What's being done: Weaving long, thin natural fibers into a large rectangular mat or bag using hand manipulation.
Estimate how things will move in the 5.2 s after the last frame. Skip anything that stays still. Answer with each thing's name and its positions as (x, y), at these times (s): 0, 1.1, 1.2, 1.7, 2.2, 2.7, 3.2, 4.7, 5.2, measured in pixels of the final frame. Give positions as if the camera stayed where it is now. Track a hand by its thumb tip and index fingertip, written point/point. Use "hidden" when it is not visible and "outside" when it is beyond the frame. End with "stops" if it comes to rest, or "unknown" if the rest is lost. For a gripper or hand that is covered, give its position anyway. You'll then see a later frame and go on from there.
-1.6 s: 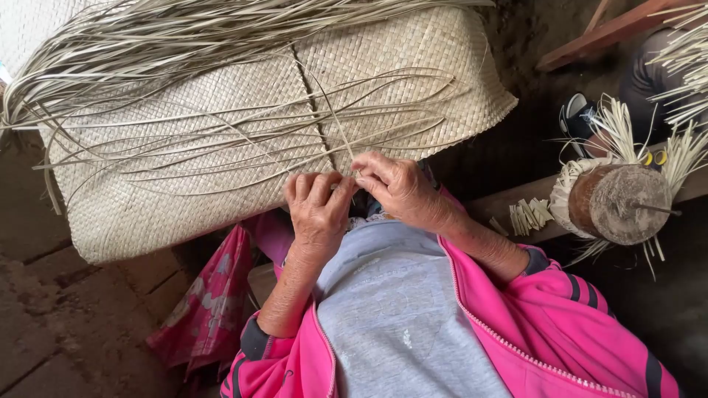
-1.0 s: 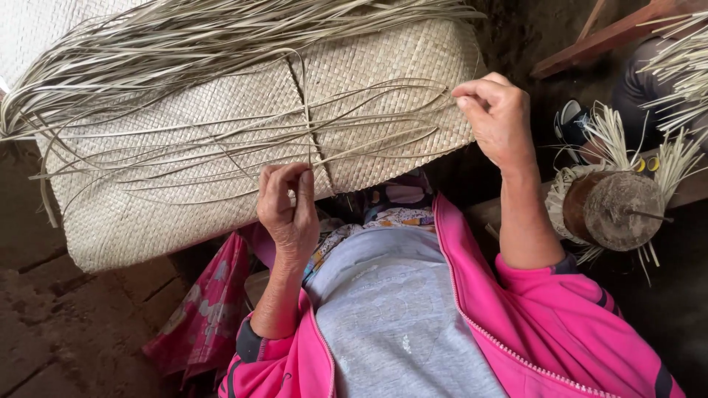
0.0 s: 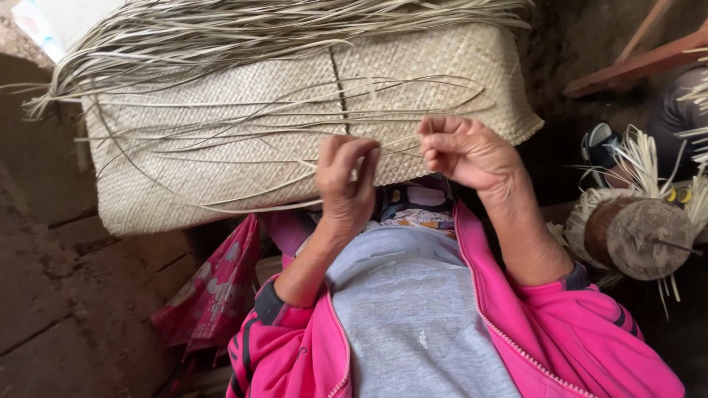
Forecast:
interlaced bunch of thin fiber strips: (378, 146) (377, 151) (375, 148) (335, 145) (324, 144) (322, 143) (322, 142) (330, 144) (334, 149)
long thin fiber strip: hidden hidden hidden (372, 81) (379, 74) (375, 62) (374, 54) (380, 51) (347, 61)
left hand: (376, 146)/(377, 143) (375, 155)/(377, 155) (374, 155)/(373, 151) (336, 146)/(338, 148) (326, 151)/(322, 147) (324, 150)/(319, 148) (324, 149)/(320, 147) (331, 149)/(329, 146) (336, 155)/(335, 153)
right hand: (432, 139)/(423, 127) (384, 138)/(386, 135) (379, 136)/(382, 132) (494, 101)/(488, 91) (476, 100)/(468, 90) (467, 84)/(476, 95) (467, 77)/(466, 81) (503, 66)/(495, 60) (506, 64)/(501, 63)

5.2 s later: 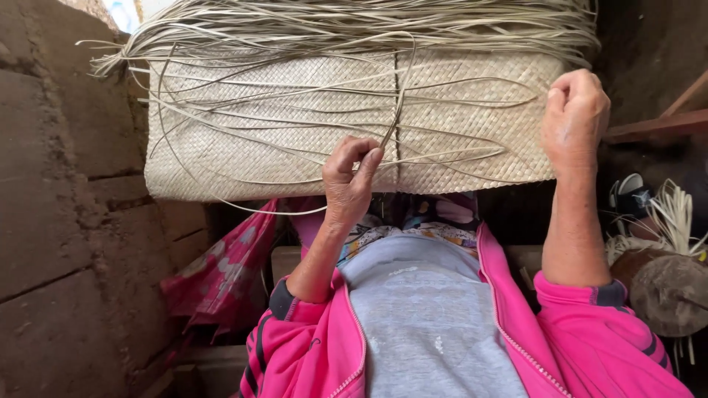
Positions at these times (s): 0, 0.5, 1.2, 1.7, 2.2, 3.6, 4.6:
interlaced bunch of thin fiber strips: (382, 147) (374, 146) (392, 155) (395, 149) (393, 160) (398, 161) (402, 160)
long thin fiber strip: (409, 65) (418, 59) (399, 88) (394, 93) (526, 124) (413, 129) hidden
left hand: (383, 153)/(382, 151) (376, 152)/(374, 149) (388, 159)/(388, 159) (389, 157)/(391, 157) (394, 163)/(392, 160) (397, 166)/(394, 159) (403, 178)/(395, 159)
right hand: (558, 95)/(554, 93) (531, 81)/(530, 70) (437, 118)/(433, 113) (422, 136)/(415, 136) (660, 55)/(638, 89) (406, 167)/(397, 121) (354, 206)/(348, 200)

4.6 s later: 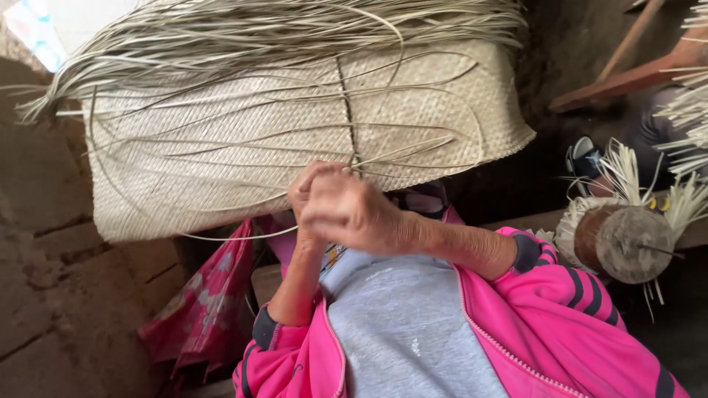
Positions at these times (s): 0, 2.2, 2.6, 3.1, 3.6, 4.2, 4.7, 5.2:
interlaced bunch of thin fiber strips: (347, 170) (339, 168) (352, 171) (341, 159) (347, 166) (347, 162) (333, 167) (328, 164)
long thin fiber strip: (332, 92) (482, 57) (371, 127) (364, 146) hidden hidden hidden hidden
left hand: (353, 187)/(344, 169) (338, 170)/(333, 165) (347, 178)/(347, 175) (343, 166)/(340, 162) (345, 167)/(340, 161) (348, 169)/(342, 164) (343, 166)/(338, 169) (329, 163)/(324, 167)
right hand: (305, 226)/(297, 221) (496, 59)/(494, 70) (353, 130)/(348, 120) (356, 166)/(343, 156) (356, 167)/(360, 128) (354, 147)/(358, 145) (322, 161)/(329, 172) (367, 260)/(328, 257)

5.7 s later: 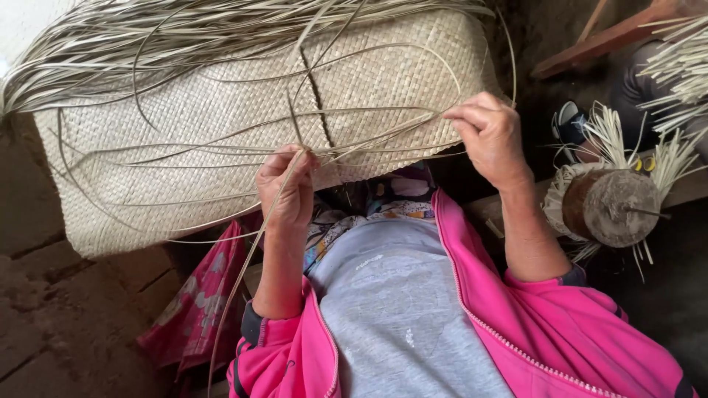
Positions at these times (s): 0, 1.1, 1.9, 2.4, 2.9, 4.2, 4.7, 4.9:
interlaced bunch of thin fiber strips: (303, 148) (299, 149) (299, 148) (296, 150) (295, 149) (316, 145) (322, 150) (323, 150)
long thin fiber strip: (337, 149) (338, 158) (330, 150) (331, 148) (334, 141) hidden (350, 146) (368, 143)
left hand: (306, 155)/(300, 151) (302, 157)/(297, 150) (297, 157)/(297, 154) (297, 156)/(290, 149) (297, 156)/(291, 150) (313, 152)/(310, 145) (320, 154)/(317, 149) (321, 158)/(320, 153)
right hand: (454, 121)/(443, 115) (429, 116)/(437, 111) (458, 124)/(451, 117) (448, 115)/(447, 100) (442, 114)/(442, 105) unknown

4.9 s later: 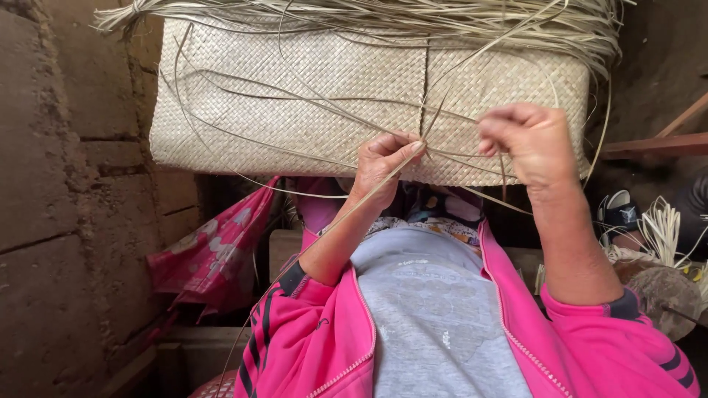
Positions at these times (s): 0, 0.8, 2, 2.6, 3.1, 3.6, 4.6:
interlaced bunch of thin fiber strips: (423, 143) (427, 143) (425, 145) (424, 144) (407, 144) (415, 142) (416, 140)
long thin fiber strip: (454, 154) (436, 144) hidden hidden hidden hidden hidden
right hand: (489, 122)/(491, 112) (436, 148)/(440, 110) (439, 148)/(425, 116) (429, 161)/(413, 130) (346, 150)/(330, 129) (457, 162)/(443, 156) (298, 232)/(273, 214)

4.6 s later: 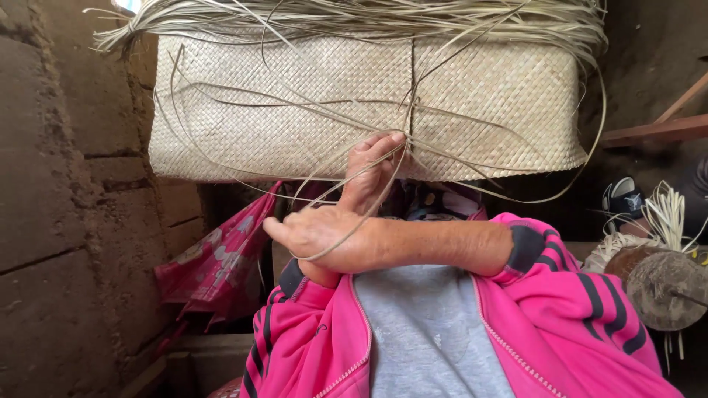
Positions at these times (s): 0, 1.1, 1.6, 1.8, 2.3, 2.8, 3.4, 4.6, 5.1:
long thin fiber strip: (371, 101) (371, 101) (429, 104) (424, 104) (447, 91) (584, 64) (424, 129) hidden hidden
left hand: (403, 134)/(398, 138) (392, 139)/(392, 143) (396, 140)/(389, 148) (399, 140)/(389, 147) (399, 138)/(391, 145) (411, 140)/(403, 142) stops
right hand: (292, 234)/(266, 217) (510, 102)/(514, 65) (546, 166)/(557, 169) (536, 167)/(550, 171) (600, 152)/(592, 148) (536, 40)/(541, 39) (434, 145)/(426, 121) (424, 145)/(413, 125) (403, 169)/(391, 144)

